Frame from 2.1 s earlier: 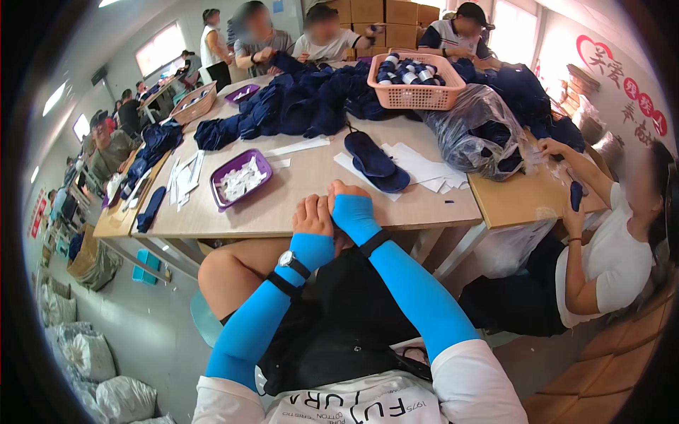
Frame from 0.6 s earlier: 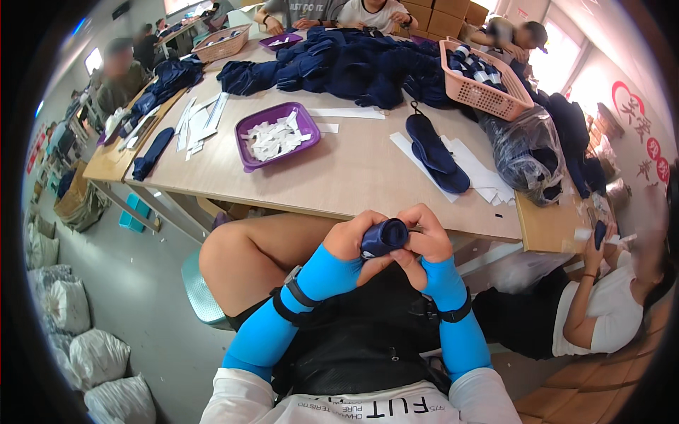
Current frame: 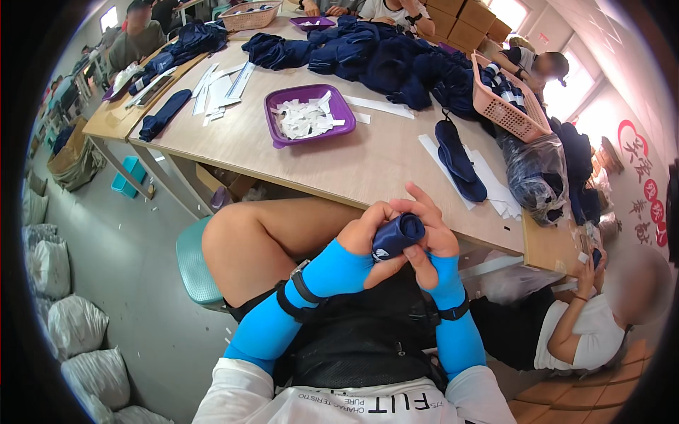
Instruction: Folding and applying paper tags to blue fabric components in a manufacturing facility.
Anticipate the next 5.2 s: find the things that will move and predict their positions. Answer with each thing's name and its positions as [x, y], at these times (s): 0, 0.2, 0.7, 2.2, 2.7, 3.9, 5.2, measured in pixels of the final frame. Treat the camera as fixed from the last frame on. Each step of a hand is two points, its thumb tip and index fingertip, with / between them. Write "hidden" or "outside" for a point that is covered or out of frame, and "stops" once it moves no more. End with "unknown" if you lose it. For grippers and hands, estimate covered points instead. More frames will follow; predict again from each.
rolled navy fabric bundle: [397, 236] [394, 231] [411, 226] [441, 253] [435, 298] [400, 296] [498, 249]
white paper band with blue print: hidden hidden hidden hidden hidden [447, 211] [466, 260]
left hand: [404, 260]/[404, 221] [403, 258]/[406, 217] [407, 245]/[398, 209] [439, 266]/[444, 228] [453, 231]/[463, 208] [429, 233]/[443, 225] [470, 265]/[470, 262]
right hand: [400, 243]/[398, 243] [398, 242]/[396, 247] [412, 234]/[412, 236] [437, 264]/[444, 236] [438, 306]/[430, 285] [405, 304]/[394, 288] [492, 264]/[500, 231]

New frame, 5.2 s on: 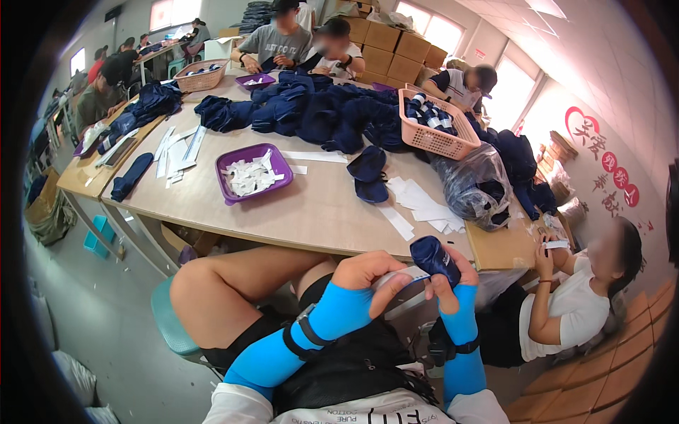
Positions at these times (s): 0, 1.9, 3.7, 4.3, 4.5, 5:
rolled navy fabric bundle: [435, 262] [411, 272] [410, 295] stops
white paper band with blue print: [403, 277] [405, 284] [408, 303] [401, 310] [400, 299] [407, 308]
left hand: [404, 279]/[405, 278] [410, 290]/[407, 282] [404, 298]/[412, 284] [401, 301]/[411, 292] [398, 301]/[406, 290] [401, 307]/[412, 289]
right hand: [431, 276]/[434, 246] [417, 275]/[413, 259] [405, 307]/[424, 273] [400, 300]/[412, 282] [401, 299]/[407, 283] [408, 291]/[415, 275]

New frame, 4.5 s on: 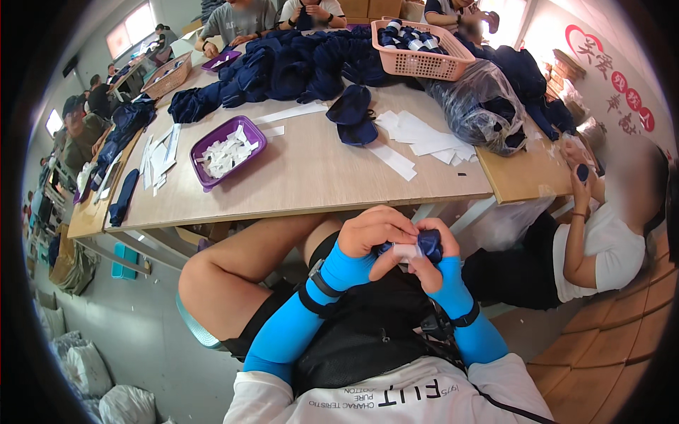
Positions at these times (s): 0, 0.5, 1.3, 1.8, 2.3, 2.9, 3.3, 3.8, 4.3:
rolled navy fabric bundle: [412, 248] [414, 246] [420, 254] [417, 250] [416, 247] [324, 198] [256, 210] [329, 204] [336, 227]
white paper band with blue print: [406, 252] [416, 263] [415, 256] [412, 250] [412, 247] [322, 200] [252, 215] [325, 207] [332, 229]
left hand: [403, 256]/[409, 241] [407, 263]/[415, 240] [412, 276]/[422, 256] [404, 262]/[421, 245] [402, 259]/[422, 243] [314, 202]/[323, 184] [228, 210]/[233, 189] [321, 214]/[329, 200] [333, 240]/[334, 227]
right hand: [408, 252]/[414, 231] [414, 242]/[421, 221] [411, 267]/[424, 247] [401, 270]/[426, 227] [401, 267]/[421, 226] [330, 226]/[334, 179] [293, 232]/[289, 202] [383, 257]/[379, 196] [330, 256]/[336, 212]

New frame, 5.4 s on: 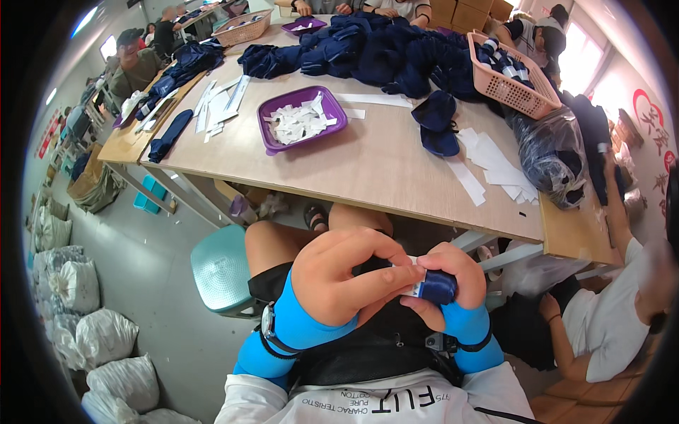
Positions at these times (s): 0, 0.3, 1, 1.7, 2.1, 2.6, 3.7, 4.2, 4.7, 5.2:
rolled navy fabric bundle: [421, 284] [427, 275] [436, 283] [454, 243] [451, 242] [509, 204] hidden hidden hidden hidden
white paper band with blue print: [414, 280] [418, 266] [426, 277] [452, 242] [451, 242] [508, 203] hidden hidden hidden hidden
flat navy sock: hidden hidden hidden hidden hidden hidden hidden hidden [390, 70] [400, 81]
left hand: [396, 289]/[419, 270] [408, 283]/[420, 262] [408, 290]/[426, 279] [420, 266]/[421, 273] [337, 196]/[337, 200] [308, 139]/[322, 116] [363, 188]/[369, 171] [362, 189]/[372, 173] [370, 194]/[374, 173] [375, 192]/[375, 175]
right hand: [395, 301]/[419, 261] [402, 293]/[426, 251] [414, 301]/[435, 265] [450, 251]/[467, 225] [452, 248]/[460, 232] [508, 217]/[521, 199] [455, 175]/[455, 159] [397, 83]/[402, 68] [387, 85]/[390, 74] [397, 73]/[398, 68]

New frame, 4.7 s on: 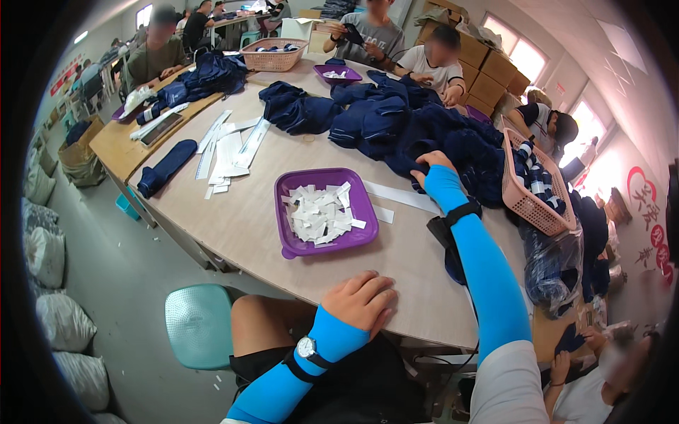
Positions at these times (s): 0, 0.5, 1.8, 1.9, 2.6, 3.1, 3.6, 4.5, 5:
flat navy sock: [422, 159] [431, 176] [414, 267] [414, 265] [405, 263] [403, 264] [408, 265] [405, 268] [417, 267]
left hand: [385, 310]/[394, 293] [390, 310]/[395, 295] [377, 304]/[383, 274] [385, 304]/[387, 270] [400, 277]/[392, 249] [401, 279]/[392, 249] [399, 278]/[392, 249] [406, 280]/[396, 250] [419, 286]/[407, 253]
right hand: [414, 173]/[420, 162] [429, 165]/[431, 159] [431, 311]/[433, 286] [425, 329]/[432, 304] [420, 319]/[426, 307] [420, 316]/[425, 309] [422, 333]/[429, 319] [414, 344]/[421, 337] [455, 357]/[473, 350]

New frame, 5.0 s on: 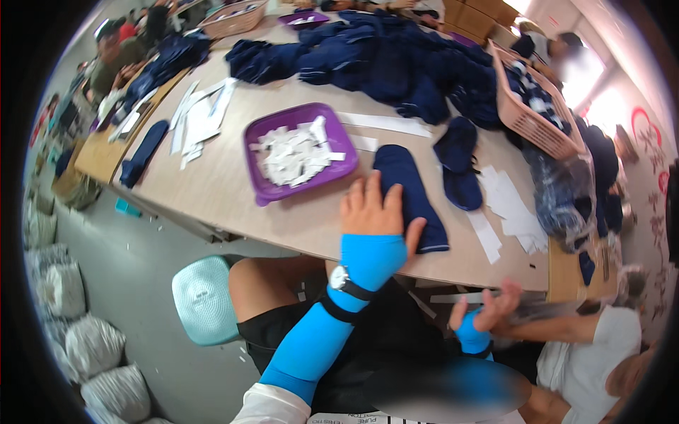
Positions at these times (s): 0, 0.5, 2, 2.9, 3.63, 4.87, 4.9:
flat navy sock: [412, 198] [410, 195] [404, 199] [399, 197] [407, 197] [395, 201] [395, 201]
left hand: [417, 220]/[398, 184] [414, 222]/[392, 187] [401, 228]/[387, 181] [411, 239]/[388, 200] [403, 234]/[408, 194] [396, 184]/[374, 162] [396, 185]/[372, 163]
right hand: [467, 297]/[484, 288] [442, 249]/[440, 227] [436, 262]/[436, 246] [438, 273]/[434, 258] [432, 258]/[433, 248] [423, 248]/[423, 240] [422, 248]/[422, 241]

